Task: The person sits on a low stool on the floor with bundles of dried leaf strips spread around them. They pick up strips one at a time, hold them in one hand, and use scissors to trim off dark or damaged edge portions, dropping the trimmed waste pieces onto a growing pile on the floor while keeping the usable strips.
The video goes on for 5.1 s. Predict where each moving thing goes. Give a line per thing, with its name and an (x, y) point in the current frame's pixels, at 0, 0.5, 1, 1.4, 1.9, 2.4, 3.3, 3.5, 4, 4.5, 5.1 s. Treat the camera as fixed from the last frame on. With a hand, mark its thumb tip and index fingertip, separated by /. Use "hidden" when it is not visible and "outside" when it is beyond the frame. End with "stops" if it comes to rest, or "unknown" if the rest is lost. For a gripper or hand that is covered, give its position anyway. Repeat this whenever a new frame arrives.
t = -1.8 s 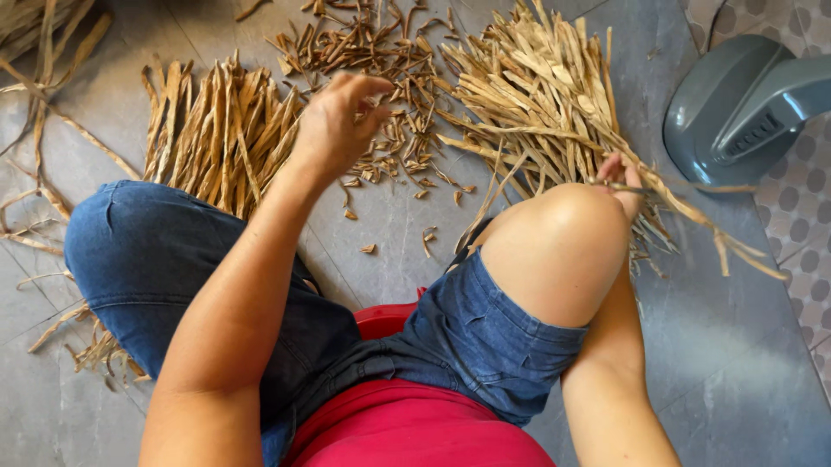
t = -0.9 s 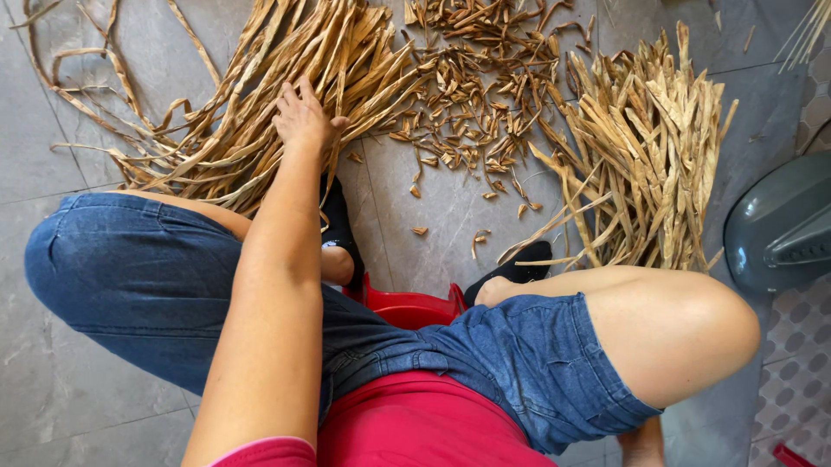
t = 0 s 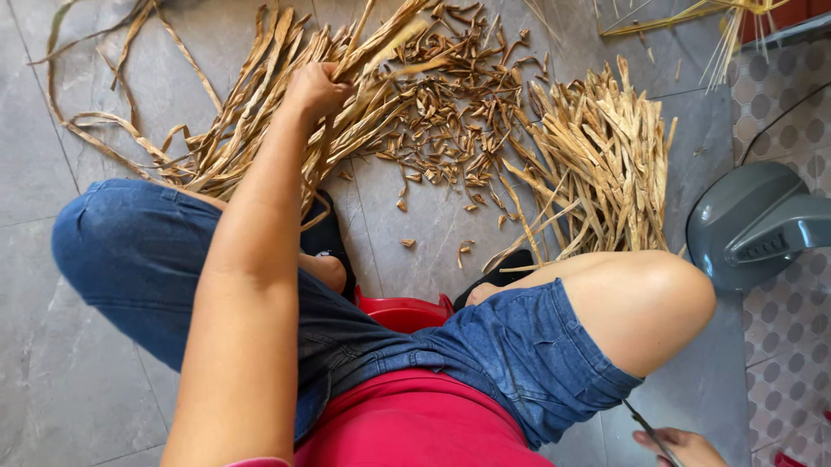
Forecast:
metal scissors: (652, 435) (798, 384) (677, 91) (703, 79) (647, 82) (629, 111) (643, 112) (722, 99) (611, 112) (585, 142) (572, 137)
bunch of dried leaf strips: (340, 75) (385, 28) (516, 124) (493, 104) (516, 107) (469, 70) (476, 95) (497, 128) (507, 129) (486, 98) (479, 97)
left hand: (359, 79)/(354, 78) (434, 7)/(439, 20) (514, 160)/(524, 135) (504, 127)/(509, 114) (516, 116)/(526, 122) (490, 93)/(493, 92) (490, 124)/(496, 124) (504, 157)/(507, 165) (515, 148)/(525, 143) (496, 126)/(501, 102) (486, 109)/(493, 115)
right hand: (630, 430)/(640, 433) (763, 321)/(786, 306) (610, 111)/(631, 85) (625, 97)/(654, 72) (586, 103)/(620, 70) (580, 140)/(608, 89) (599, 126)/(622, 99) (643, 106)/(692, 79) (570, 131)/(612, 93) (547, 177)/(582, 122) (542, 178)/(567, 132)

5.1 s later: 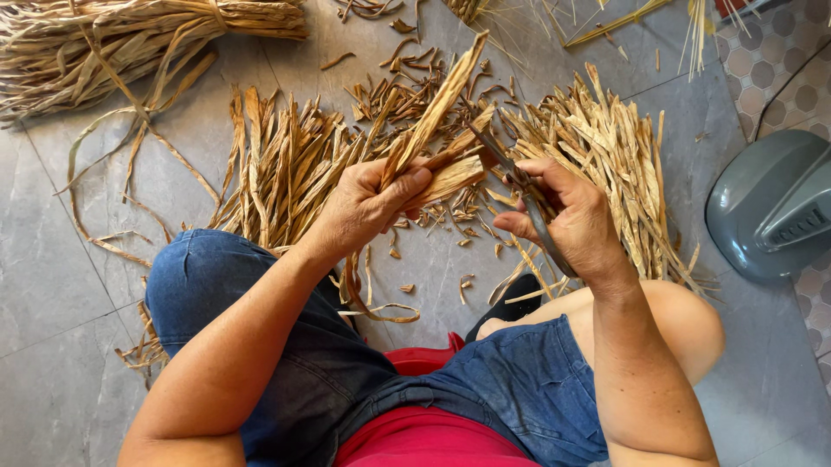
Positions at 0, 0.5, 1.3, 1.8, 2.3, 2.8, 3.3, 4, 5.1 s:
metal scissors: (517, 182) (517, 182) (520, 189) (559, 172) (545, 183) (540, 178) (630, 151) (547, 184) (563, 186)
bunch of dried leaf strips: (415, 162) (414, 154) (413, 174) (417, 156) (434, 169) (450, 179) (465, 192) (428, 155) (444, 186)
left hand: (421, 174)/(436, 173) (419, 162)/(421, 190) (421, 175)/(411, 211) (416, 174)/(417, 164) (433, 187)/(431, 169) (453, 200)/(450, 161) (466, 218)/(471, 179) (431, 175)/(436, 163) (456, 232)/(449, 197)
right hand: (494, 227)/(512, 176) (495, 224)/(505, 181) (493, 231)/(507, 186) (531, 223)/(537, 169) (521, 219)/(528, 186) (497, 201)/(524, 167) (559, 161)/(605, 143) (508, 212)/(528, 163) (526, 211)/(534, 164)

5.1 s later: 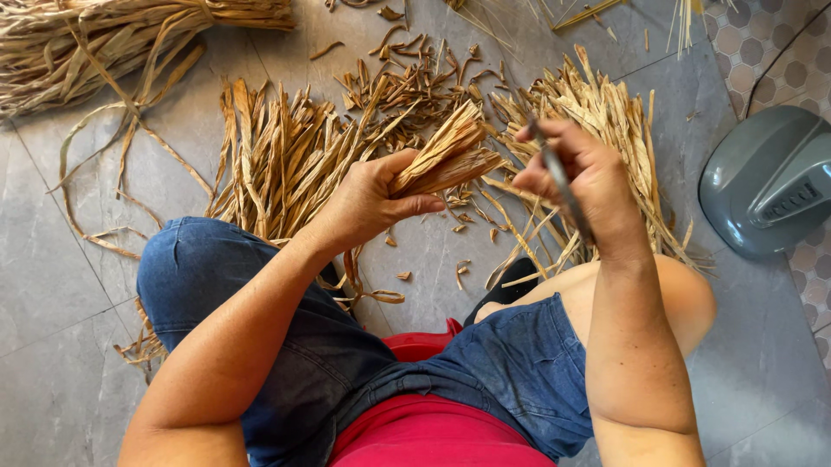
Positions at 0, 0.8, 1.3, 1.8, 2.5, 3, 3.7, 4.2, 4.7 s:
metal scissors: (548, 158) (735, 149) (736, 170) (672, 163) (699, 153) (553, 178) (582, 158) (558, 170) (578, 156)
bunch of dried leaf strips: (431, 162) (576, 120) (606, 113) (475, 130) (333, 162) (362, 111) (391, 145) (408, 182) (401, 189)
left hand: (445, 208)/(437, 174) (396, 156)/(402, 139) (390, 162)/(392, 151) (332, 47)/(361, 43) (258, 46)/(313, 38) (366, 128)/(405, 123) (383, 175)/(413, 190) (396, 210)/(421, 224) (389, 220)/(413, 236)
right hand: (513, 184)/(520, 138) (705, 94)/(735, 75) (757, 118)/(762, 120) (603, 153)/(642, 120) (664, 143)/(681, 141) (533, 205)/(537, 163) (558, 191)/(546, 162) (546, 203)/(534, 172) (551, 173)/(558, 148)

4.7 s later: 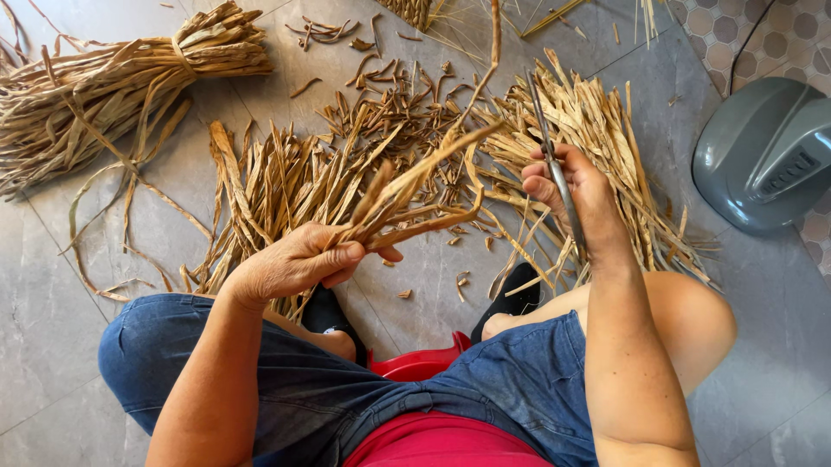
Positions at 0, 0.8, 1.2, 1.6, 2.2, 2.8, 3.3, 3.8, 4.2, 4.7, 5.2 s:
metal scissors: (552, 162) (517, 173) (455, 197) (454, 206) (447, 189) (465, 182) (471, 164) (489, 237) (802, 173) (809, 252) (816, 319)
bunch of dried leaf strips: (377, 218) (279, 199) (288, 203) (294, 192) (328, 203) (305, 201) (311, 149) (479, 144) (656, 111) (711, 305) hidden
left hand: (366, 250)/(396, 261) (255, 231)/(310, 236) (257, 237)/(313, 248) (272, 225)/(329, 233) (306, 235)/(358, 252) (285, 223)/(343, 234) (336, 153)/(348, 171) (488, 199)/(469, 146) (457, 158)/(462, 144) (420, 153)/(428, 152) unknown
right hand: (526, 182)/(533, 156) (517, 181)/(494, 181) (480, 215)/(436, 210) (485, 220)/(430, 221) (490, 190)/(420, 209) (489, 178)/(445, 197) (442, 213)/(447, 176) (476, 165)/(479, 153) outside (658, 265)/(659, 261) (606, 367)/(614, 362)

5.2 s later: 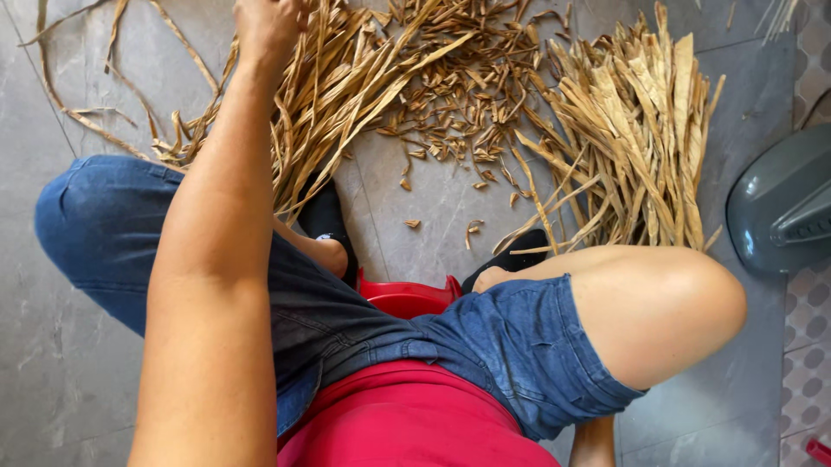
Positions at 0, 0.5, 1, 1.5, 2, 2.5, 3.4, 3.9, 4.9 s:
metal scissors: (814, 366) (783, 412) (758, 265) (605, 110) (524, 131) (742, 118) (551, 148) (537, 189) (571, 150)
bunch of dried leaf strips: hidden hidden (266, 45) (260, 14) (501, 80) (637, 136) (448, 169) (489, 95) (475, 79)
right hand: (577, 348)/(585, 345) (805, 371)/(819, 365) (762, 227)/(753, 220) (583, 100)/(579, 94) (472, 110)/(494, 78) (683, 90)/(668, 89) (508, 160)/(515, 144) (493, 162)/(485, 142) (544, 134)/(540, 113)

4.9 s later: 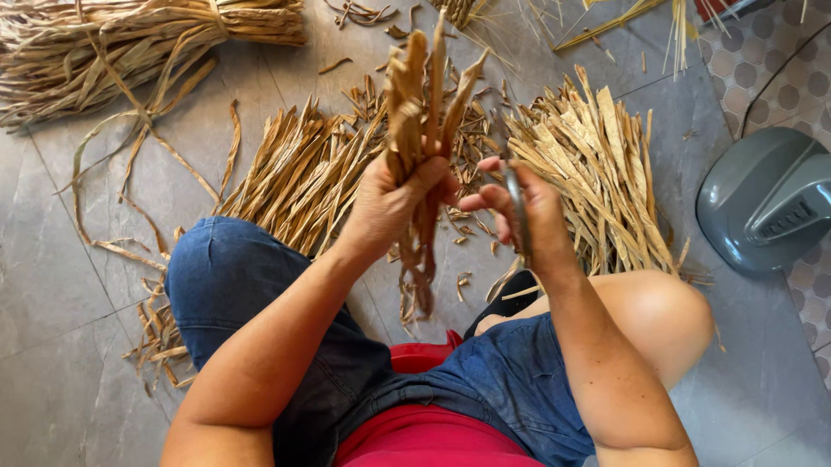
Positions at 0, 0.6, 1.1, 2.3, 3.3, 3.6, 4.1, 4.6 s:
metal scissors: (513, 195) (523, 210) (549, 201) (524, 208) (530, 213) (532, 216) (522, 226) (529, 220)
bunch of dried leaf strips: (419, 156) (408, 161) (416, 161) (442, 192) (438, 190) (430, 191) (444, 219) (432, 193)
left hand: (440, 162)/(445, 164) (435, 181)/(437, 178) (439, 187)/(442, 188) (445, 188)/(469, 196) (440, 190)/(453, 206) (432, 189)/(442, 221) (444, 223)/(428, 265) (431, 192)/(430, 230)
right hand: (486, 187)/(482, 170) (496, 244)/(502, 192) (522, 232)/(525, 198) (498, 254)/(523, 193) (509, 256)/(521, 215) (505, 256)/(523, 213) (499, 268)/(514, 212) (507, 259)/(524, 218)

